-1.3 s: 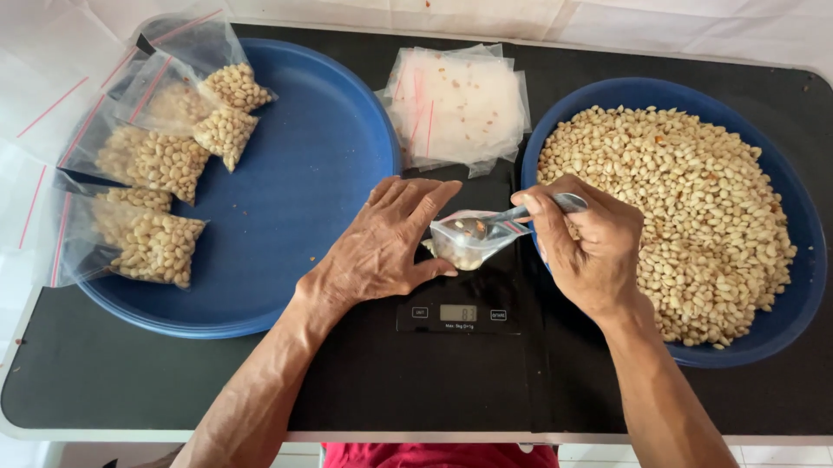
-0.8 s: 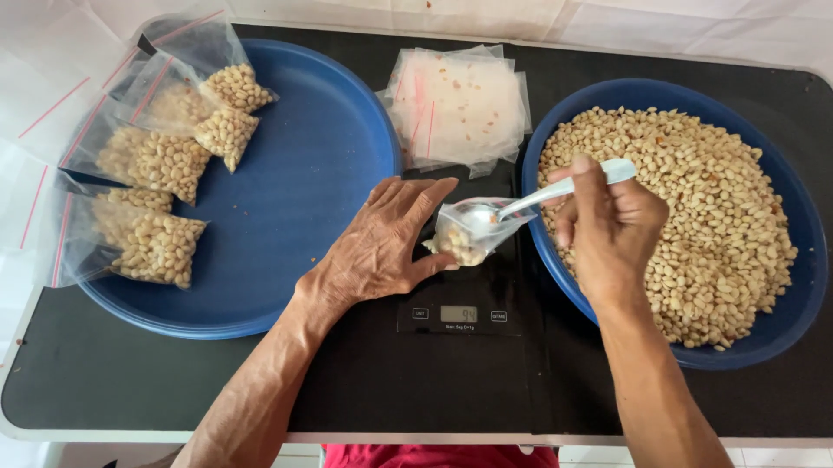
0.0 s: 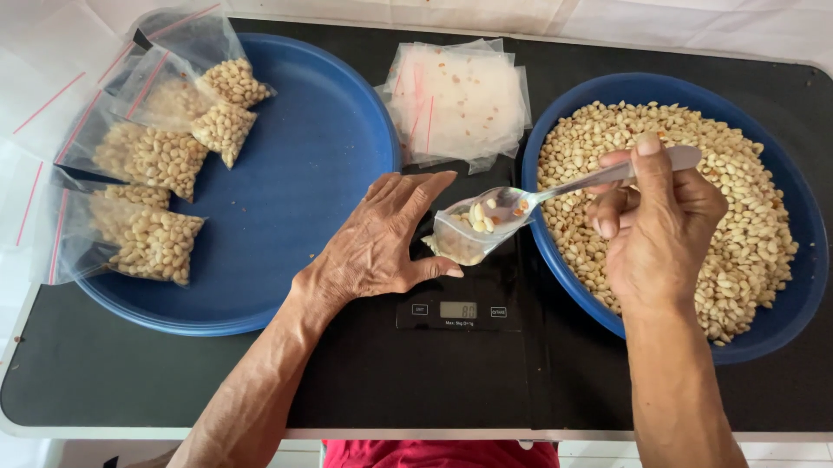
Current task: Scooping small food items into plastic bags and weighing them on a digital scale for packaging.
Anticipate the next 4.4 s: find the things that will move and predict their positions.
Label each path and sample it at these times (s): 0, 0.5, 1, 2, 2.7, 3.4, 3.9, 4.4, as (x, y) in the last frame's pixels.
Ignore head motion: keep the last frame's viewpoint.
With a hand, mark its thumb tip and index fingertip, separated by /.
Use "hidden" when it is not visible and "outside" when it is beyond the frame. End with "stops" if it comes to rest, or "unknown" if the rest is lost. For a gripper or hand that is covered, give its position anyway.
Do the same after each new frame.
metal spoon: (583, 183) (609, 187) (717, 228) (620, 263) (634, 307) stops
small zip bag of peanuts: (467, 238) (470, 237) (470, 237) (470, 237) (470, 237) (477, 237) (495, 344) (517, 393)
left hand: (461, 272)/(450, 174) (452, 273)/(448, 173) (378, 169)/(380, 152) (397, 182)/(400, 174) (424, 199)/(426, 197) (435, 223)/(442, 223) (456, 347)/(445, 279) (520, 381)/(507, 371)
right hand: (646, 140)/(609, 166) (674, 145)/(640, 166) (792, 204)/(747, 222) (615, 288)/(622, 268) (557, 251)/(551, 237) (540, 221)/(535, 213) (542, 321)/(542, 306) (532, 380)/(531, 356)

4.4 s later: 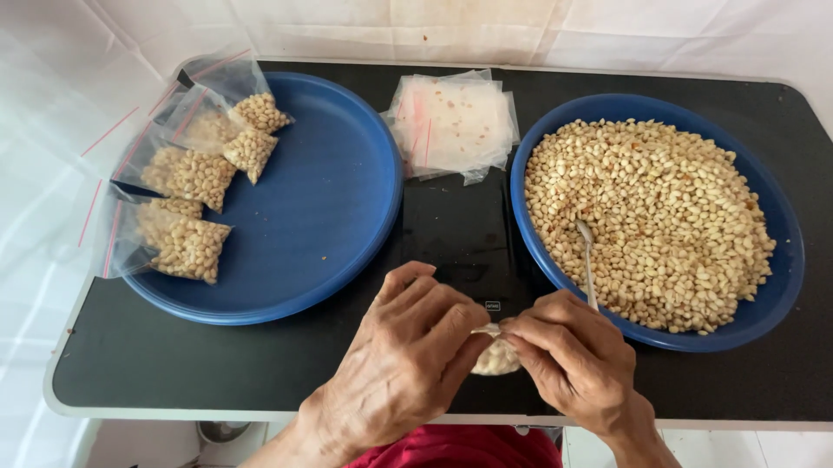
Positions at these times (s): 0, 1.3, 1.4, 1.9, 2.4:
small zip bag of peanuts: (495, 351) (488, 386) (487, 382) (488, 383) (483, 377)
left hand: (491, 331)/(481, 324) (490, 361)/(471, 374) (491, 365)/(476, 365) (476, 350)/(459, 377) (478, 363)/(467, 364)
right hand: (507, 340)/(507, 321) (499, 376)/(495, 360) (503, 375)/(499, 361) (510, 382)/(501, 356) (493, 370)/(488, 352)

